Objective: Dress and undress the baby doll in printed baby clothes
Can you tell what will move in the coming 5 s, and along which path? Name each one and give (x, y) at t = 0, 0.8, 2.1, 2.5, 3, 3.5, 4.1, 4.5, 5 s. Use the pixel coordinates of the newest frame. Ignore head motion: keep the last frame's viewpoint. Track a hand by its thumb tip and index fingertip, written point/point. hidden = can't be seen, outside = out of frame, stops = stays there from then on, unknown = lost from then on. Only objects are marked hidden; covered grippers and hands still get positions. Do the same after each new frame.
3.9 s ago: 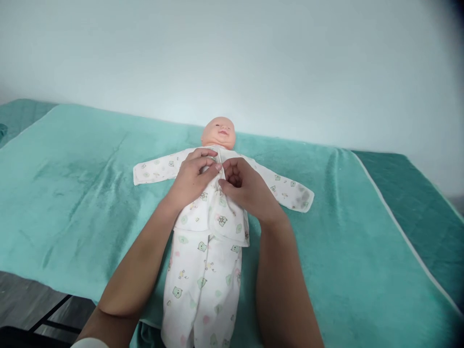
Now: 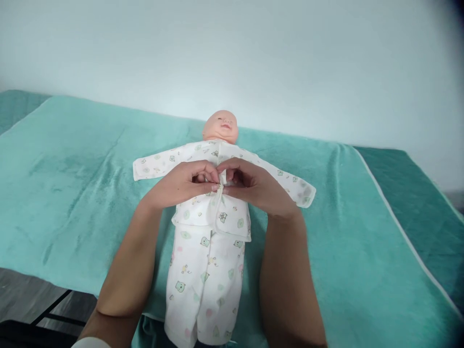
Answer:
left hand: (220, 187)/(215, 187) (221, 187)/(216, 189) (210, 190)/(214, 185) (214, 187)/(214, 185) (216, 185)/(217, 183) (221, 173)/(216, 185) (211, 160)/(211, 170) (215, 161)/(223, 147) (216, 162)/(227, 146)
right hand: (223, 190)/(217, 175) (218, 191)/(216, 176) (221, 192)/(217, 175) (222, 191)/(217, 173) (223, 184)/(219, 170) (235, 158)/(232, 157) (225, 157)/(222, 146) (225, 157)/(221, 144) (226, 156)/(223, 148)

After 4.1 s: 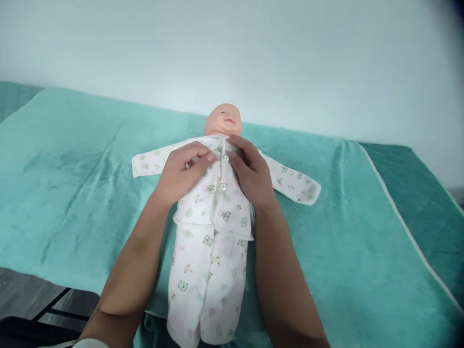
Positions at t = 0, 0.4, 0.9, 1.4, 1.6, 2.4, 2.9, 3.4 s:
left hand: (215, 156)/(214, 166) (218, 157)/(227, 142) (220, 158)/(231, 141) (223, 154)/(230, 140) stops

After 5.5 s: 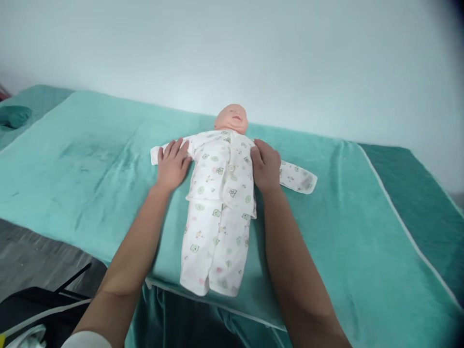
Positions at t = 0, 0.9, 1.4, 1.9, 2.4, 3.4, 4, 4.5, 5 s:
left hand: (187, 157)/(187, 142) (177, 213)/(178, 195) (183, 230)/(189, 218) (202, 275)/(200, 251) (194, 272)/(196, 253) (189, 267)/(190, 256) (205, 204)/(195, 177) (206, 197)/(199, 176) (183, 279)/(192, 263)

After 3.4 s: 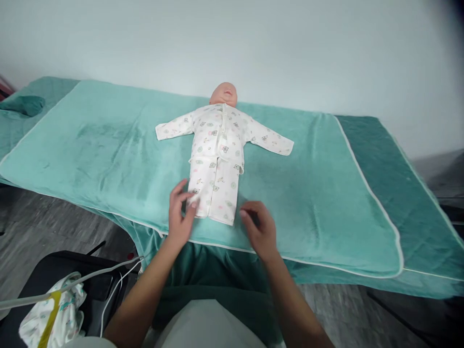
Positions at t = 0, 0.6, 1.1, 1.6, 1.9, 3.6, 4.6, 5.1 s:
white baby garment with teal print: (53, 314) (53, 314) (53, 314) (53, 314) (53, 314) hidden hidden (205, 193)
left hand: (195, 201)/(195, 196) (205, 160)/(196, 144) (205, 155)/(199, 143) (191, 216)/(196, 203) (143, 299)/(153, 302) unknown
right hand: (239, 210)/(240, 207) (240, 157)/(239, 149) (242, 156)/(240, 146) (239, 173)/(241, 163) (241, 189)/(243, 177) (243, 217)/(241, 211) unknown

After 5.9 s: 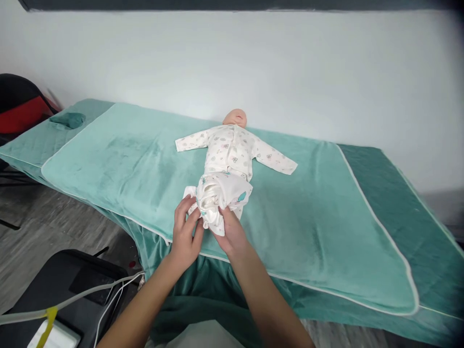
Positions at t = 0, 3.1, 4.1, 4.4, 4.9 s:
white baby garment with teal print: (219, 198) (311, 212) stops
left hand: (200, 221)/(206, 206) (188, 216)/(194, 206) (188, 209)/(193, 204) (192, 173)/(193, 167) (233, 128)/(241, 125)

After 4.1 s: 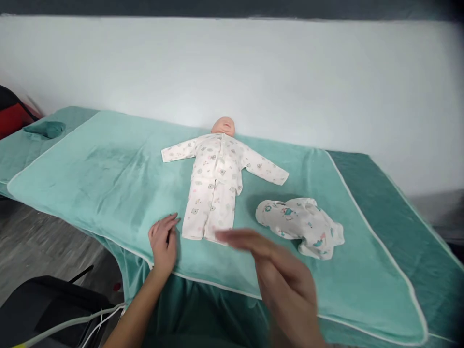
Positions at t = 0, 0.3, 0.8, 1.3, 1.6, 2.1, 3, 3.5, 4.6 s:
left hand: (173, 227)/(179, 220) (177, 186)/(179, 179) (220, 136)/(229, 133) (219, 138)/(224, 134) stops
right hand: (259, 257)/(233, 244) (235, 162)/(231, 157) (232, 137)/(230, 134) (231, 137)/(227, 135) (230, 138)/(227, 134) (227, 139)/(226, 130) (228, 139)/(225, 132) (231, 137)/(225, 135) (225, 140)/(222, 131)

